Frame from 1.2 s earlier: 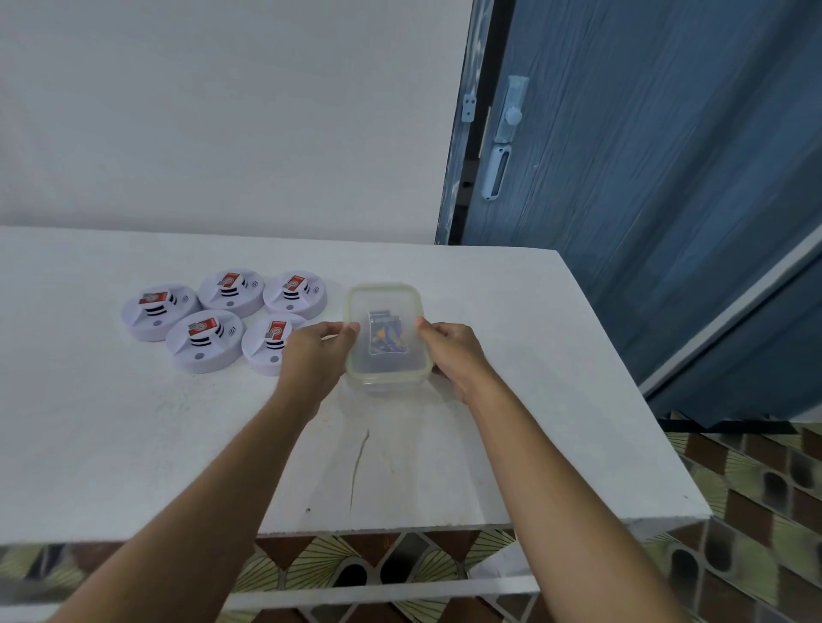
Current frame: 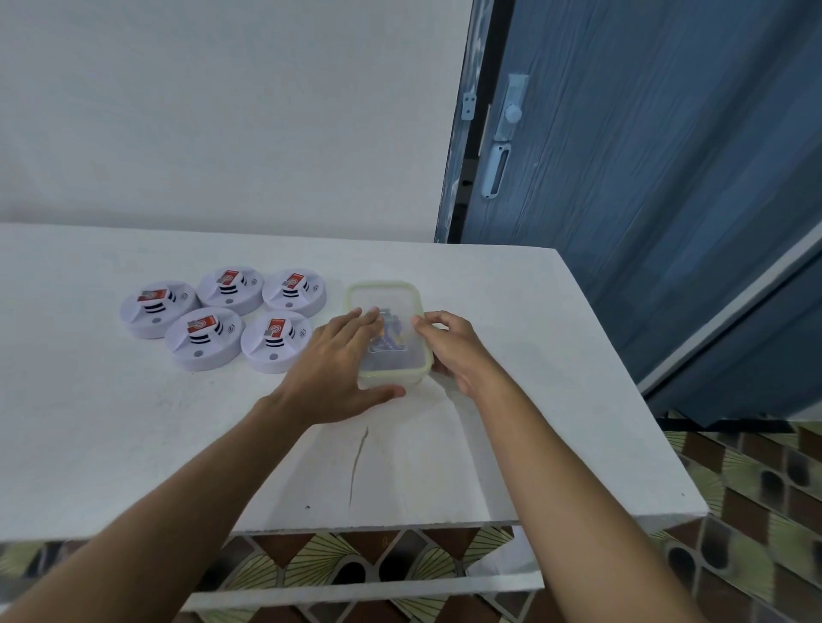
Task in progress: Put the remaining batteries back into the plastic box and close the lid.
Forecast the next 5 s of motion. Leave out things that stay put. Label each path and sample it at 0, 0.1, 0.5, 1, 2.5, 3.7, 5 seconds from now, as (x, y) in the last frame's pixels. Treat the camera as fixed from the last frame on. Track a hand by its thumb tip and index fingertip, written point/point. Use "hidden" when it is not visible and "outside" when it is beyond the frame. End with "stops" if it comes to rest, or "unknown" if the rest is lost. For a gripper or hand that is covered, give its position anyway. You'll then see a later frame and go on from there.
clear plastic box lid with yellowish rim: (388, 330) (387, 329) (385, 331) (391, 311) (378, 307) stops
left hand: (403, 388)/(380, 323) (399, 366)/(381, 326) (380, 286)/(377, 275) (399, 269)/(394, 271) (363, 298)/(365, 276) (225, 307)/(227, 292) (228, 328)/(188, 282)
right hand: (413, 315)/(412, 323) (414, 315)/(414, 322) (415, 302)/(406, 311) (426, 280)/(414, 297) (395, 297)/(398, 276) (275, 309)/(285, 293) (336, 309)/(365, 273)

